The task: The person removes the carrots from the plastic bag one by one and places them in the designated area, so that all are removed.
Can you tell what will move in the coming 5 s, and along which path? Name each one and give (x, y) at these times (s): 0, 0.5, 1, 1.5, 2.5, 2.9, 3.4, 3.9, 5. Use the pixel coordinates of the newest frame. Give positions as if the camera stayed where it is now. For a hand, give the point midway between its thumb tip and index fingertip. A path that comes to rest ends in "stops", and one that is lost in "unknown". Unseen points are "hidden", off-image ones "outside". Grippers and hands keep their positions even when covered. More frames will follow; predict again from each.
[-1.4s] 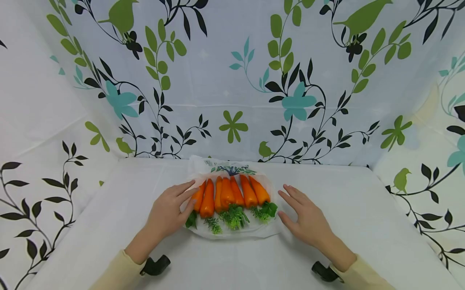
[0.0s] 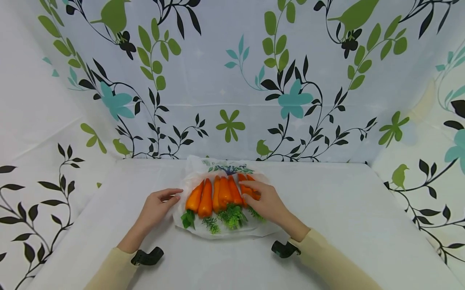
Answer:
orange carrot with feathery leaves: (225, 193) (225, 193) (225, 194) (226, 195) (226, 192) (232, 190) (255, 188) (283, 186) (291, 191)
left hand: (178, 193) (178, 196) (181, 197) (180, 200) (178, 200) (180, 201) (182, 203) stops
right hand: (238, 189) (222, 193) (216, 197) (216, 198) (221, 196) (232, 194) (256, 193) (283, 191) (287, 195)

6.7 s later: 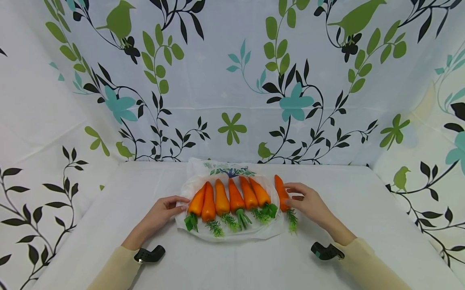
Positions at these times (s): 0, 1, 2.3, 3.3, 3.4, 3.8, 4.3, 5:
orange carrot with broad leaves: (260, 193) (259, 192) (261, 193) (266, 190) (267, 190) (272, 190) (283, 193) (297, 191)
right hand: (279, 193) (254, 196) (255, 198) (263, 194) (265, 194) (273, 197) (285, 201) (299, 200)

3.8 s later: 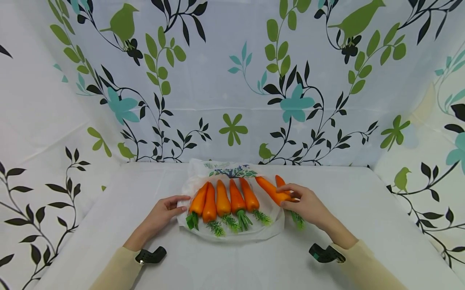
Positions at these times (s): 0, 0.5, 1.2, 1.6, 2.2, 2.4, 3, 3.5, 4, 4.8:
orange carrot with broad leaves: (273, 191) (283, 193) (297, 192) (303, 190) (306, 192) (305, 193) (301, 193) (297, 192) stops
right hand: (274, 197) (286, 202) (300, 200) (304, 197) (305, 197) (304, 198) (299, 198) (297, 198) (295, 198) (296, 191)

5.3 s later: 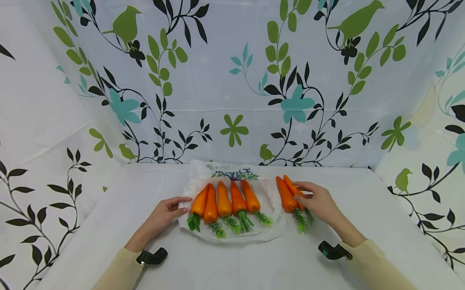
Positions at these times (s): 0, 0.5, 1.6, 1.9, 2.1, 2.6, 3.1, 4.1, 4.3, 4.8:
right hand: (290, 189) (273, 193) (247, 200) (245, 203) (244, 203) (244, 206) (245, 206) (246, 204) (246, 204) (251, 205)

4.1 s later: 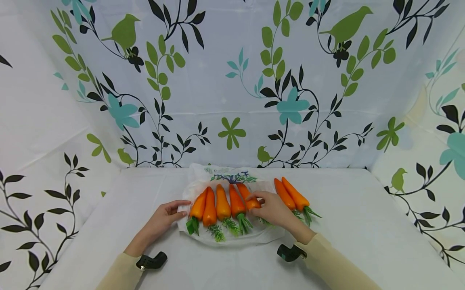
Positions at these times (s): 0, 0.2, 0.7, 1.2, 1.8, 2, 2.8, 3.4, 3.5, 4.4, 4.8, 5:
orange carrot with feathery leaves: (249, 198) (250, 199) (253, 198) (260, 200) (269, 198) (274, 198) (294, 204) (308, 202) (310, 202) (313, 195) stops
right hand: (244, 206) (245, 206) (249, 207) (257, 209) (269, 209) (274, 210) (299, 214) (310, 210) (311, 209) (315, 201) stops

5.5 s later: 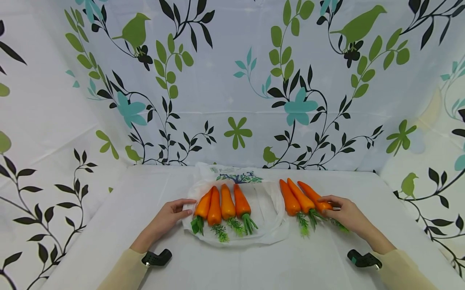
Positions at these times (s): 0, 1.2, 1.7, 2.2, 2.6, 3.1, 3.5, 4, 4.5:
right hand: (314, 206) (318, 199) (306, 199) (282, 201) (265, 201) (250, 202) (241, 205) (235, 208) (234, 210)

